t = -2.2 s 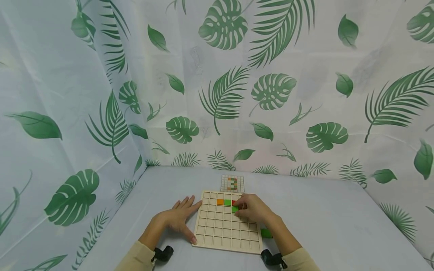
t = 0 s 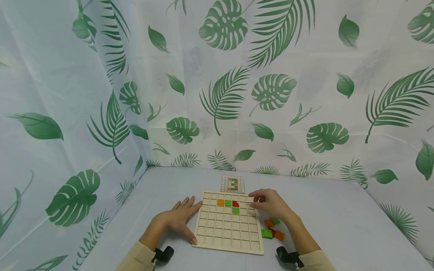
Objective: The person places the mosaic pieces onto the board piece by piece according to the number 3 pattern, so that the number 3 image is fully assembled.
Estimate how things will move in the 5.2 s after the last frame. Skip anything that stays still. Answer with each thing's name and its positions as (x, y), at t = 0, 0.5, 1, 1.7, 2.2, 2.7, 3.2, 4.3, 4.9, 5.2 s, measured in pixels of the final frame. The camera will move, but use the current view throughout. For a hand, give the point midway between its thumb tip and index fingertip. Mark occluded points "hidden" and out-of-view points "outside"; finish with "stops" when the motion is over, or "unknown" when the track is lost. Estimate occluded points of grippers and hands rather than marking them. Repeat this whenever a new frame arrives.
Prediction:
orange square tile: (269, 224) (269, 224) (269, 224) (269, 224) (269, 224) (269, 223) (267, 220) (262, 202) (261, 199) (256, 198)
right hand: (256, 200) (263, 201) (266, 204) (270, 210) (272, 217) (275, 223) (274, 220) (268, 202) (266, 201) (262, 199)

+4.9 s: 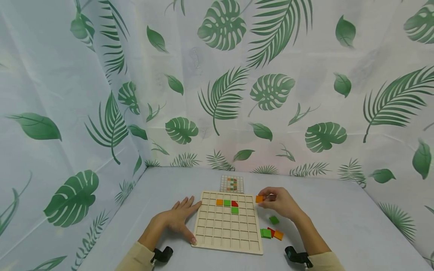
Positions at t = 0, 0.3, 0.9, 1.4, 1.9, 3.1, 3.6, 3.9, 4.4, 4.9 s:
orange square tile: (260, 199) (256, 198) (247, 200) (240, 203) (237, 206) (235, 216) stops
right hand: (265, 200) (261, 199) (253, 201) (246, 203) (243, 207) (241, 217) stops

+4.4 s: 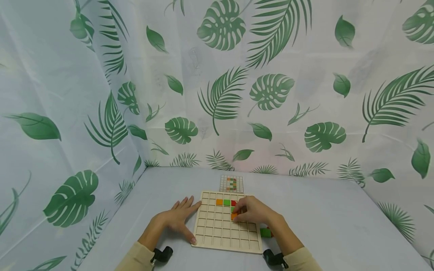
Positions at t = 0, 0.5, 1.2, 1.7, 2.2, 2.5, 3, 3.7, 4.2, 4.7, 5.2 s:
right hand: (240, 216) (240, 218) (240, 219) (240, 218) (248, 202) (255, 199) (262, 199) (269, 203) (271, 204) (273, 208) (277, 217)

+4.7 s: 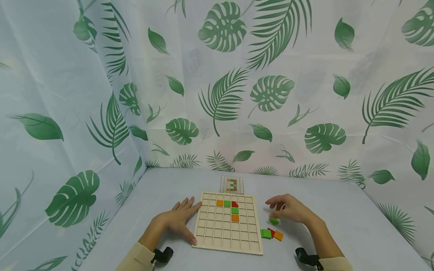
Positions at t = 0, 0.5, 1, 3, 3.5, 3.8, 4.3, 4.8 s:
green square tile: (274, 221) (272, 220) (273, 220) (269, 203) (265, 200) (261, 198) (245, 196) (235, 199)
right hand: (274, 209) (277, 218) (278, 220) (274, 205) (271, 202) (266, 200) (251, 197) (241, 200)

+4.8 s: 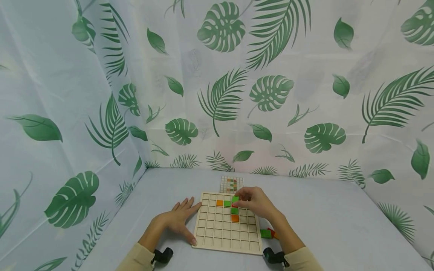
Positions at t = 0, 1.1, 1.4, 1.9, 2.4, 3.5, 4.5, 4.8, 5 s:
green square tile: (235, 199) (230, 206) (230, 210) (229, 214) (228, 216) stops
right hand: (241, 200) (237, 207) (236, 211) (235, 215) (234, 217) (233, 218) (232, 217) (234, 213) (237, 210)

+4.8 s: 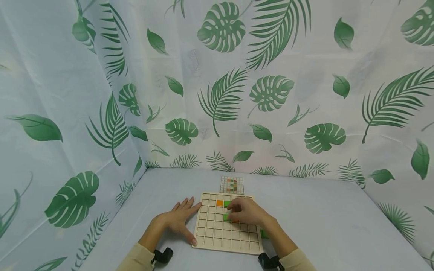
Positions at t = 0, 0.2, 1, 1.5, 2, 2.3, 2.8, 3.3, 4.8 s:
right hand: (234, 213) (237, 210) (253, 204) (259, 206) (262, 209) (262, 211) (264, 217) (265, 222) (270, 228)

